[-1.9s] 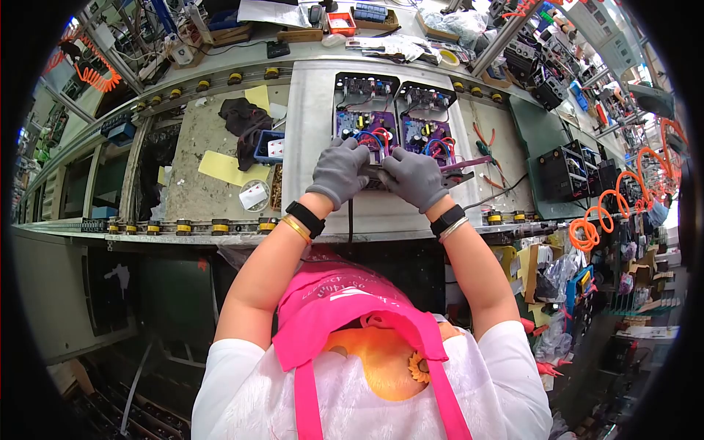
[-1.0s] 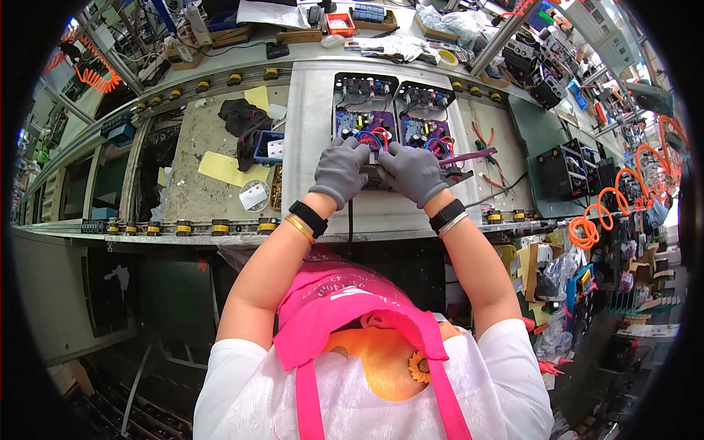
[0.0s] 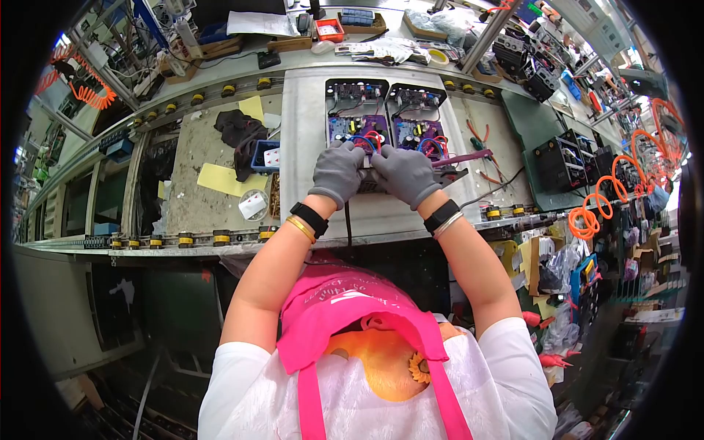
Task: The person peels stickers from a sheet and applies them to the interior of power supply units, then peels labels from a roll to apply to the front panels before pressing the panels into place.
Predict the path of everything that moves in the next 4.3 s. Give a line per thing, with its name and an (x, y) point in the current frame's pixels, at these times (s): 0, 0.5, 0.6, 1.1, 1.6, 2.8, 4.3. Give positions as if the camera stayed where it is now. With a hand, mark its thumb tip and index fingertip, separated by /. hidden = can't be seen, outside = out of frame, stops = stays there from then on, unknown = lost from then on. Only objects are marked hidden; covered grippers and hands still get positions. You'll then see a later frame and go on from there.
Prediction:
black power supply unit with purple circuit board: (357, 131) (357, 131) (357, 131) (357, 131) (357, 131) (354, 142) (348, 180)
narrow purple sticker sheet: (461, 158) (453, 179) (448, 177) hidden hidden hidden hidden
left hand: (361, 172)/(358, 162) (352, 168)/(356, 156) (338, 164)/(341, 149) (329, 191)/(326, 180) (323, 180)/(317, 171) (331, 201)/(326, 192) (360, 232)/(362, 198)
right hand: (377, 170)/(382, 165) (376, 177)/(388, 164) (374, 174)/(383, 165) (469, 202)/(464, 190) (555, 331)/(563, 327) (431, 168)/(430, 166) (439, 156)/(442, 145)

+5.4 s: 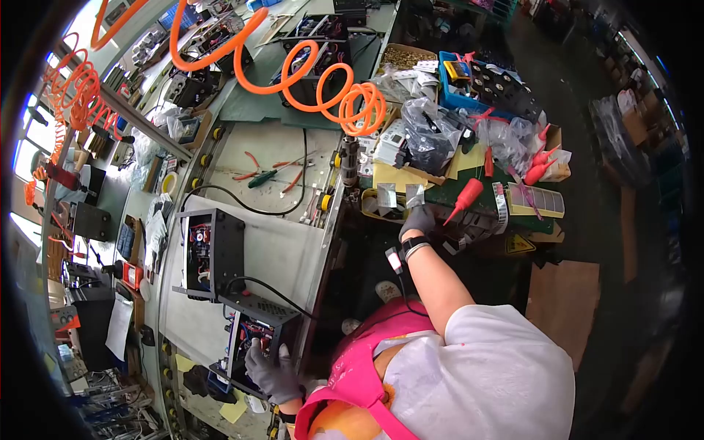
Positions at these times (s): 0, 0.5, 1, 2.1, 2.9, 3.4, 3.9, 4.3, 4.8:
small silver square sticker: (415, 196) (332, 307) (272, 354) (285, 357) hidden hidden hidden hidden hidden
small silver square sticker: (386, 196) (386, 196) (386, 196) (386, 196) (386, 196) (386, 196) (387, 192) (313, 252) (261, 266)
left hand: (284, 348)/(255, 341) (316, 334)/(286, 311) (286, 358)/(284, 354) (283, 363)/(265, 356) (278, 368)/(264, 354) (265, 371)/(251, 356) (265, 326)/(251, 310) (301, 286)/(288, 270) (269, 279)/(257, 271)
right hand: (419, 199)/(414, 206) (348, 299)/(347, 293) (295, 348)/(280, 322) (292, 345)/(292, 342) (299, 355)/(294, 353) (317, 302)/(318, 302) (392, 195)/(389, 199) (334, 259)/(328, 257) (264, 260)/(260, 257)

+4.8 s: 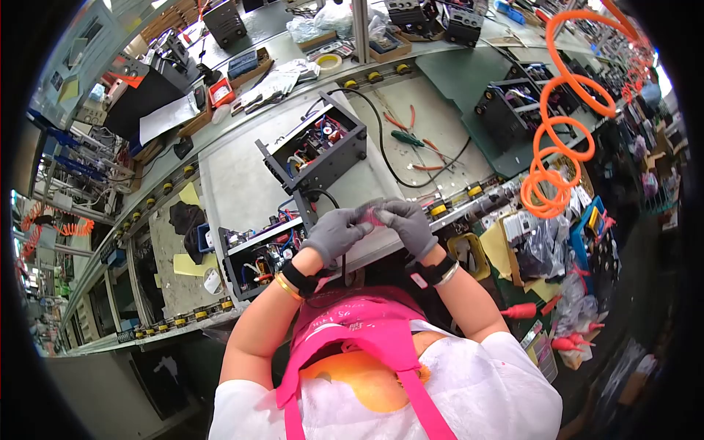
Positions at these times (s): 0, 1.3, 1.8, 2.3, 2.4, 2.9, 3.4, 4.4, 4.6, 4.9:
black power supply unit with purple circuit board: (267, 253) (267, 253) (267, 253) (267, 253) (267, 253) (272, 255) (270, 266) (273, 280) (277, 263) (302, 262)
black power supply unit with purple circuit board: (316, 148) (323, 148) (321, 146) (321, 151) (320, 153) (319, 152) (329, 143) (301, 182) stops
small silver square sticker: (370, 214) (351, 166) (354, 167) hidden hidden hidden hidden hidden hidden hidden
left hand: (364, 229)/(358, 212) (340, 171)/(330, 158) (342, 169)/(331, 157) (324, 170)/(314, 143) (281, 182)/(270, 161) (237, 265)/(223, 254) (234, 293)/(218, 278) (234, 305)/(219, 294) (230, 291)/(217, 273) (263, 291)/(245, 267)
right hand: (380, 214)/(376, 207) (357, 173)/(354, 170) (353, 172)/(355, 169) (350, 179)/(349, 180) (353, 178)/(352, 181) (348, 119)/(353, 111) (365, 125)/(365, 114) (329, 264)/(339, 269) (355, 294)/(368, 288) (365, 283)/(378, 284)

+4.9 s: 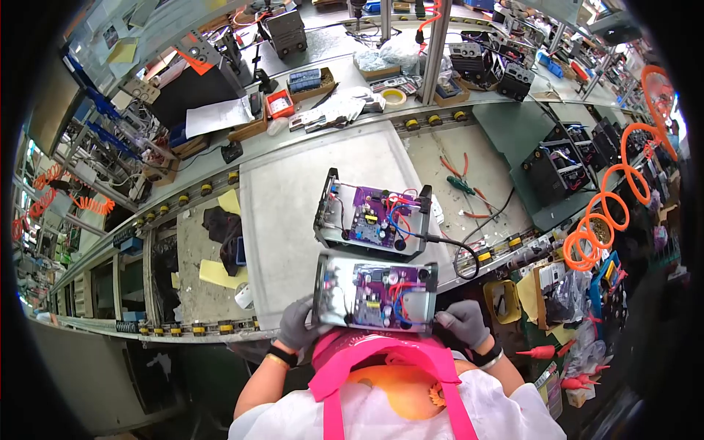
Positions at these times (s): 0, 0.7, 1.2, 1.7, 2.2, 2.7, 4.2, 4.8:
black power supply unit with purple circuit board: (375, 295) (400, 283) (375, 246) (375, 238) (401, 226) (409, 224) stops
black power supply unit with purple circuit board: (374, 217) (374, 217) (318, 202) (306, 240) (317, 244) (325, 250) (340, 258) (333, 254)
left hand: (325, 319)/(311, 293) (324, 181)/(333, 183) (292, 203)/(303, 204) (256, 284)/(269, 276) (315, 305)/(299, 289) (329, 313)/(313, 305) (350, 296)/(359, 293) (340, 296)/(340, 293)
right hand: (438, 320)/(446, 321) (431, 305)/(440, 272) (404, 225)/(400, 204) (409, 283)/(421, 254) (420, 287)/(443, 237) (451, 270)/(459, 262) (434, 280)/(440, 280) (552, 272)/(555, 267)

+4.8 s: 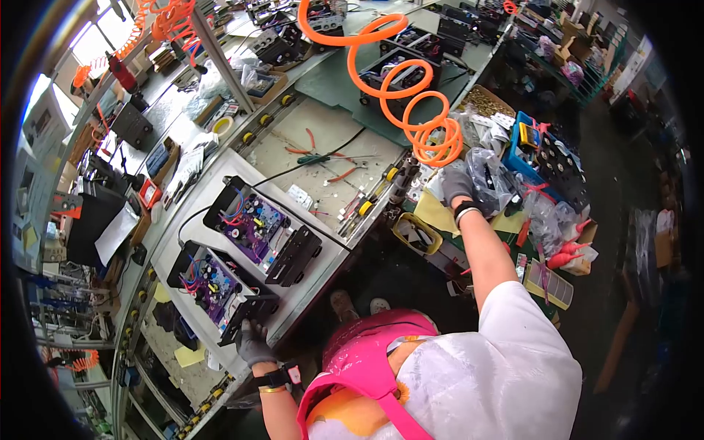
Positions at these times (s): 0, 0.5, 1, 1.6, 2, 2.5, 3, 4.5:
white ZX7-315 front panel label: (439, 187) (393, 279) (288, 338) (262, 342) (267, 324) (262, 344) (253, 343) (244, 324)
white label backing paper: hidden hidden hidden hidden (250, 339) (255, 362) (256, 394) (249, 361)
left hand: (243, 322)/(246, 319) (315, 324)/(327, 323) (267, 327)/(281, 322) (256, 338)/(261, 333) (236, 353)/(242, 344) (257, 363)/(244, 356) (242, 374)/(245, 367) (237, 348)/(240, 346)
right hand: (444, 178)/(446, 171) (402, 248)/(399, 243) (285, 340)/(271, 325) (270, 350)/(253, 337) (287, 304)/(282, 301) (270, 329)/(269, 325) (270, 325)/(269, 320) (257, 304)/(256, 303)

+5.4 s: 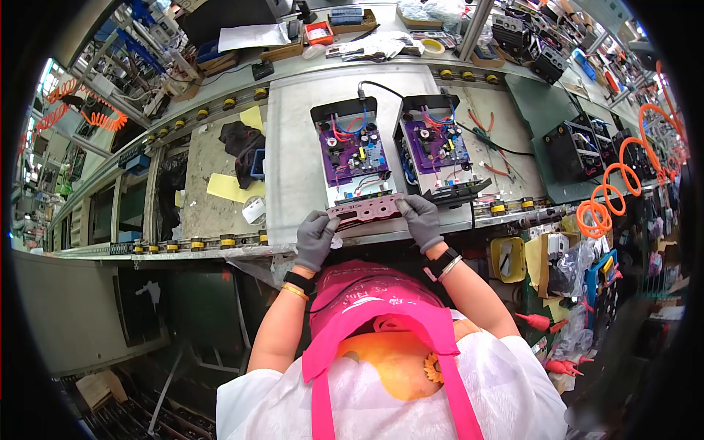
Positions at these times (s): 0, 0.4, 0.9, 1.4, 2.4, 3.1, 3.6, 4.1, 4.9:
white ZX7-315 front panel label: hidden hidden hidden (556, 244) (460, 277) (449, 280) (454, 264) (491, 240) (463, 212)
white label backing paper: (336, 242) (334, 240) (319, 263) (352, 288) hidden hidden hidden hidden hidden
white label backing paper: hidden hidden hidden hidden hidden hidden (446, 278) (393, 260) (433, 264)
left hand: (338, 221)/(334, 224) (337, 217)/(331, 220) (329, 223)/(320, 215) (367, 252)/(365, 246) (485, 219)/(482, 236) (459, 220)/(458, 234) (460, 234)/(462, 237) (408, 207)/(407, 200) (439, 229)/(437, 226)
right hand: (397, 203)/(395, 202) (396, 203)/(398, 198) (427, 217)/(436, 225) (555, 247)/(565, 242) (486, 249)/(488, 236) (470, 248)/(481, 228) (471, 240)/(467, 227) (511, 238)/(508, 236) (488, 210)/(482, 209)

